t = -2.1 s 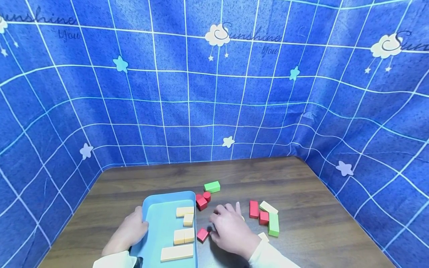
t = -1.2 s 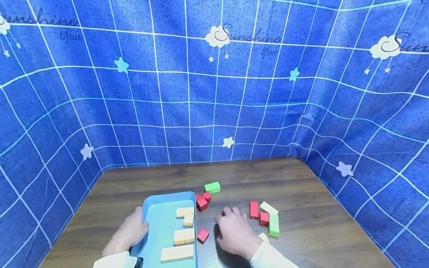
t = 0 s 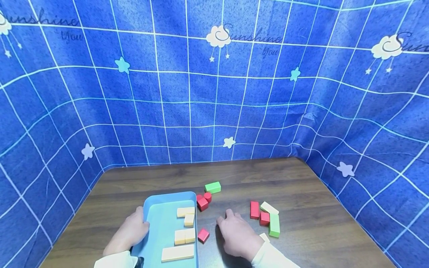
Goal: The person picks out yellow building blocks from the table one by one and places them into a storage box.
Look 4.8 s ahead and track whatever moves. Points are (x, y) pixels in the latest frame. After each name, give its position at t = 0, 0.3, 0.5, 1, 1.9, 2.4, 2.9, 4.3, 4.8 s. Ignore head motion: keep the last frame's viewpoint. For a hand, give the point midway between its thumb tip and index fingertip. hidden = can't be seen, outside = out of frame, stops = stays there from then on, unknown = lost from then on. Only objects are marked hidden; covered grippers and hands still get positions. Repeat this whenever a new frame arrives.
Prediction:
yellow cylinder block: hidden hidden (218, 223) (212, 223) (203, 228) (196, 232) (194, 236) (181, 252) (181, 257)
right hand: (218, 233) (218, 230) (218, 229) (211, 228) (196, 232) (189, 236) (188, 239) (178, 255) (181, 260)

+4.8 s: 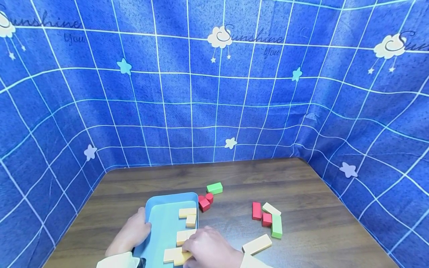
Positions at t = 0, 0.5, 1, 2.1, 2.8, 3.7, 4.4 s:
yellow cylinder block: (183, 258) (184, 260) (184, 258) (184, 250) stops
long flat yellow block: (172, 254) (174, 251) (175, 249) (177, 241) (180, 239) stops
small yellow cube: (182, 237) (182, 237) (182, 235) (182, 227) stops
small yellow cube: (190, 233) (190, 233) (190, 231) (191, 224) stops
short yellow rectangular block: (188, 212) (188, 212) (188, 212) (188, 210) (186, 202) stops
right hand: (182, 261) (184, 261) (183, 257) (184, 248) (185, 246) (224, 236) (255, 245)

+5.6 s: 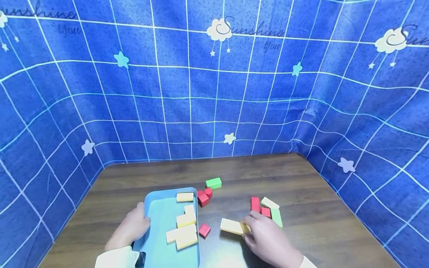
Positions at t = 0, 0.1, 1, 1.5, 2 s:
long flat yellow block: (235, 227) (227, 227) (179, 250) (179, 256) (178, 258)
right hand: (239, 231) (232, 230) (188, 250) (186, 255) (186, 258)

